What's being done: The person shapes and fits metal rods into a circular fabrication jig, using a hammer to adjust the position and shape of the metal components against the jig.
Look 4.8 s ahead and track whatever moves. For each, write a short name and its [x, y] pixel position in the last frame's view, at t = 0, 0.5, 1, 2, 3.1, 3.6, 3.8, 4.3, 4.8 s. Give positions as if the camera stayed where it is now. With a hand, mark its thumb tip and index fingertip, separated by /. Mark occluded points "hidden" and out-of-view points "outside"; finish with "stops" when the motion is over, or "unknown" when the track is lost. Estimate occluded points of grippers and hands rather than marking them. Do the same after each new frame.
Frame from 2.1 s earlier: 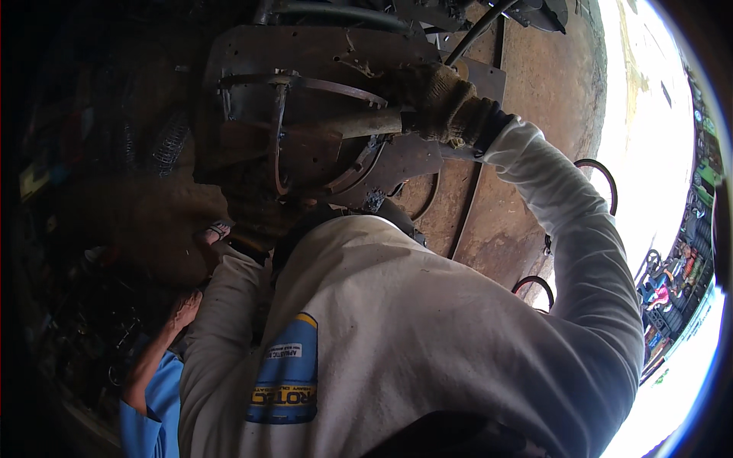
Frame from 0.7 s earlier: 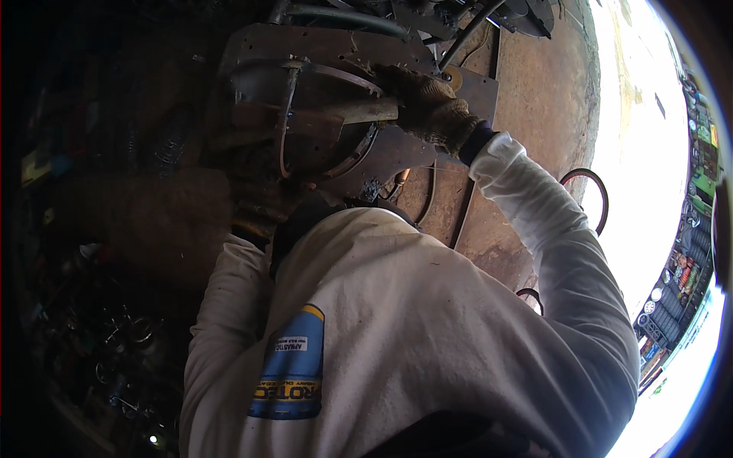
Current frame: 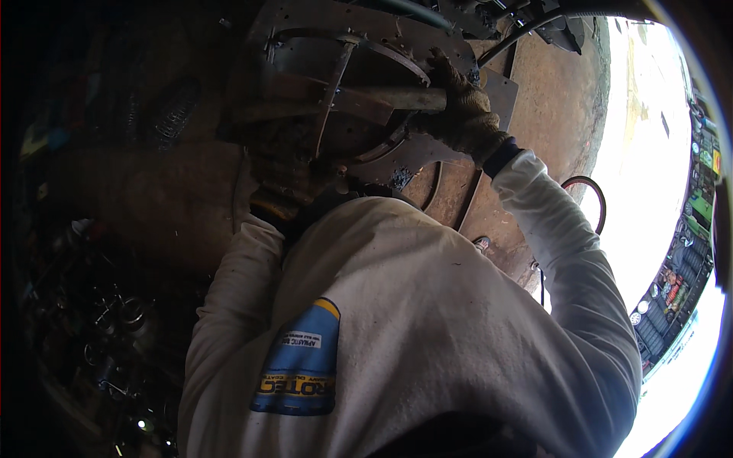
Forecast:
curved metal rod: [384, 149] [382, 142] [394, 137] [390, 138] stops
left hand: [344, 165]/[322, 118] [341, 164]/[320, 129] [341, 164]/[319, 135] [339, 171]/[310, 117] [342, 161]/[314, 110] [350, 163]/[323, 124] [350, 164]/[317, 129] [350, 160]/[310, 120] [348, 164]/[313, 124]
right hand: [414, 127]/[430, 52] [430, 123]/[450, 56] [458, 131]/[487, 96] [438, 125]/[421, 57] [429, 92]/[417, 45] [420, 95]/[406, 45] stops

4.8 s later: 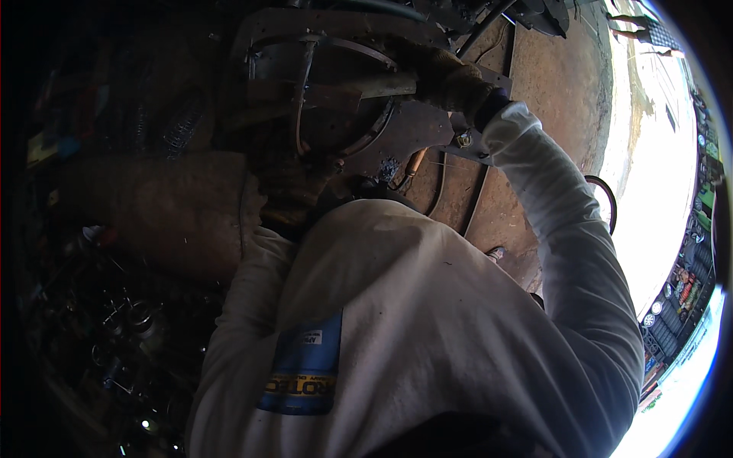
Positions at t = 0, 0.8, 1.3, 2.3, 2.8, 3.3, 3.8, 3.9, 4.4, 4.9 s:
metal hammer with pipe handle: [366, 3] [366, 3] [366, 3] [366, 3] [366, 3] [366, 3] [366, 3] [366, 3] outside outside
curved metal rod: [373, 134] [382, 119] [377, 124] [370, 132] [372, 131] hidden hidden hidden hidden hidden
left hand: [337, 163]/[302, 126] [396, 143]/[402, 79] [396, 98]/[407, 43] [253, 119]/[243, 92] [320, 168]/[314, 141] [383, 159]/[395, 135] [370, 149]/[383, 128] [373, 149]/[386, 128] [383, 141]/[382, 126] [382, 148]/[380, 131]
right hand: [401, 88]/[385, 41] [405, 82]/[388, 41] [395, 82]/[384, 44] [401, 81]/[393, 41] [409, 83]/[394, 38] [403, 66]/[388, 36] [417, 76]/[415, 35] [427, 68]/[431, 24] [388, 11]/outside [383, 6]/outside

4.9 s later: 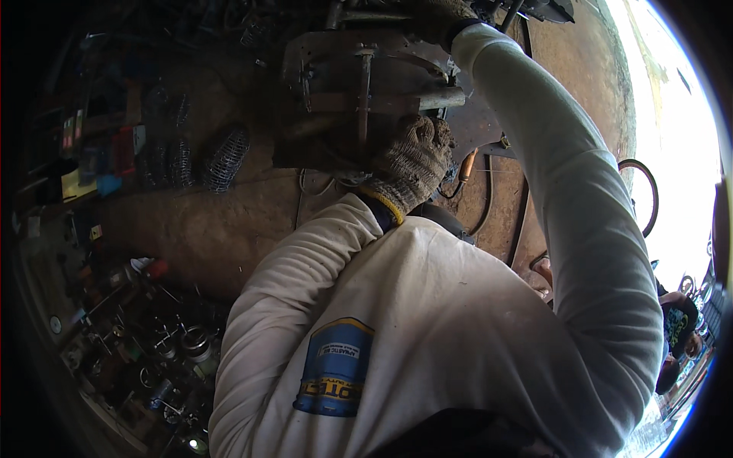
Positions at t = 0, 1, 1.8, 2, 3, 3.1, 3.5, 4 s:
metal hammer with pipe handle: [384, 16] [476, 58] [455, 229] [424, 200] [414, 187] [423, 190] [426, 191] [431, 196]
curved metal rod: hidden hidden [405, 145] [398, 146] [386, 153] stops
left hand: [439, 154]/[433, 139] [431, 150]/[430, 130] [461, 115]/[477, 112] [463, 106]/[479, 105] [447, 116]/[460, 110] [447, 113]/[461, 108] stops
right hand: [413, 22]/[402, 7] [462, 70]/[465, 47] [441, 224]/[459, 209] [413, 201]/[424, 190] [403, 188]/[422, 175] [411, 191]/[430, 178] stops

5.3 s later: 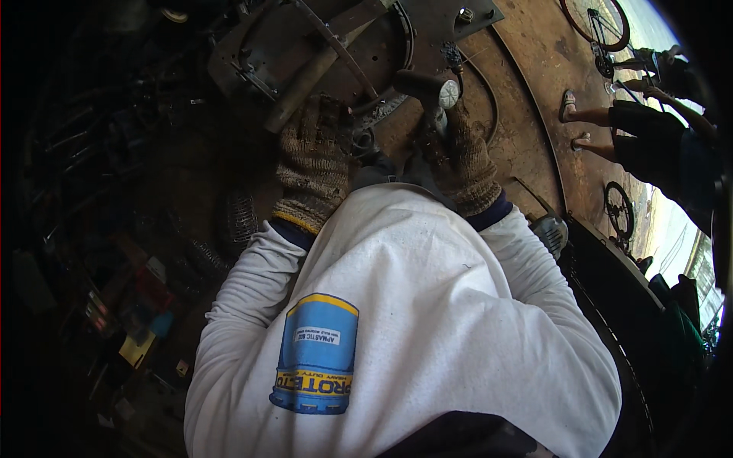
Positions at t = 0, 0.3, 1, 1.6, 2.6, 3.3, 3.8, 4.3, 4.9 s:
metal hammer with pipe handle: [439, 120] [418, 122] [431, 129] [401, 142] [374, 159] [353, 158] [360, 149] [363, 132] [452, 128]
left hand: [351, 150]/[346, 109] [365, 142]/[354, 108] [244, 105]/[215, 94] [285, 77]/[253, 55] [288, 77]/[258, 70] [290, 76]/[258, 67] [292, 76]/[258, 66] [290, 75]/[254, 61] [286, 78]/[249, 63]
right hand: [424, 135]/[427, 106] [420, 141]/[419, 114] [433, 149]/[427, 109] [399, 159]/[401, 127] [370, 172]/[371, 127] [363, 174]/[354, 132] [350, 171]/[358, 131] [352, 152]/[354, 125] [442, 140]/[440, 131]

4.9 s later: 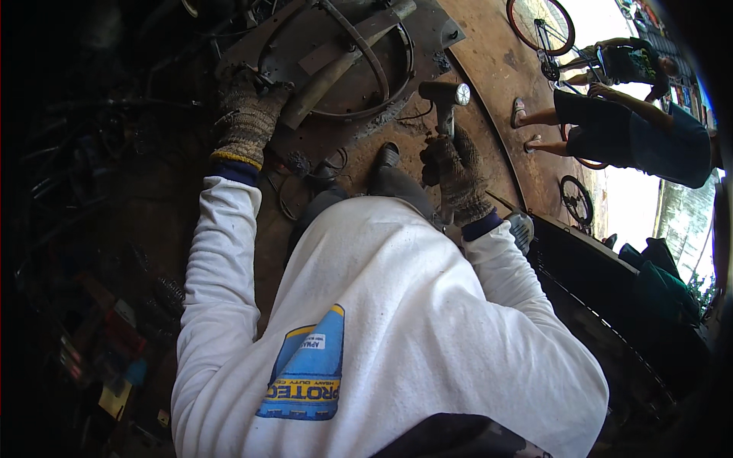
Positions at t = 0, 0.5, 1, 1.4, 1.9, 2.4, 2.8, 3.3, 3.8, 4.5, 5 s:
metal hammer with pipe handle: [446, 128] [435, 88] [450, 78] [442, 69] [454, 63] [442, 72] [445, 65] [454, 60] [444, 67] [437, 81] [447, 67]
left hand: [288, 85]/[249, 70] [258, 101]/[228, 83] [244, 107]/[215, 91] [253, 104]/[222, 87] [260, 105]/[227, 86] [260, 105]/[229, 87] [258, 105]/[227, 89] [257, 105]/[226, 89] [259, 100]/[229, 83] stops
right hand: [439, 138]/[432, 132] [433, 93]/[423, 96] [451, 81]/[434, 82] [438, 54]/[419, 66] [452, 45]/[435, 54] [444, 47]/[425, 59] [440, 48]/[423, 62] [445, 43]/[422, 56] [440, 43]/[417, 59] [434, 92]/[424, 92] [441, 71]/[429, 72]

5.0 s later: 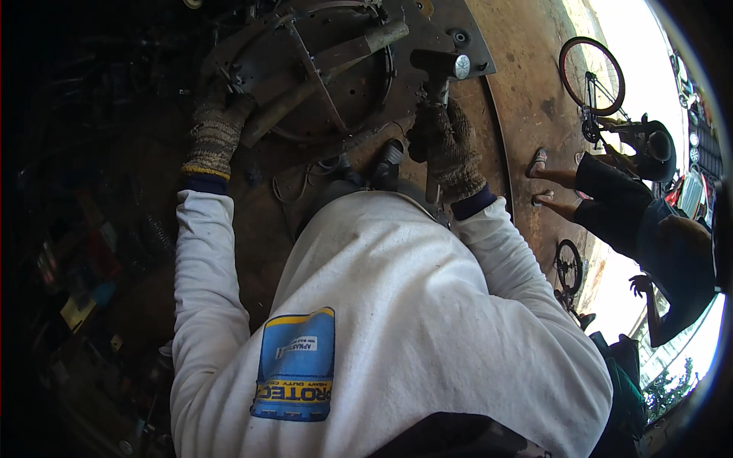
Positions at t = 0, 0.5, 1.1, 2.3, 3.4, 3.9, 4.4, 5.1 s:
metal hammer with pipe handle: [438, 105] [441, 94] [458, 103] [457, 113] outside outside [341, 3] [341, 3]
left hand: [249, 97]/[224, 75] [250, 98]/[226, 76] [254, 142]/[233, 123] [254, 130]/[231, 102] [259, 132]/[228, 112] [270, 141]/[229, 125] [239, 165]/[212, 154] [290, 238]/[287, 232]
right hand: [427, 109]/[417, 106] [436, 85]/[423, 92] [441, 99]/[438, 104] [442, 113]/[440, 114] [418, 14]/[415, 11] [334, 8]/outside [441, 22]/[447, 0] [488, 134]/[482, 149]

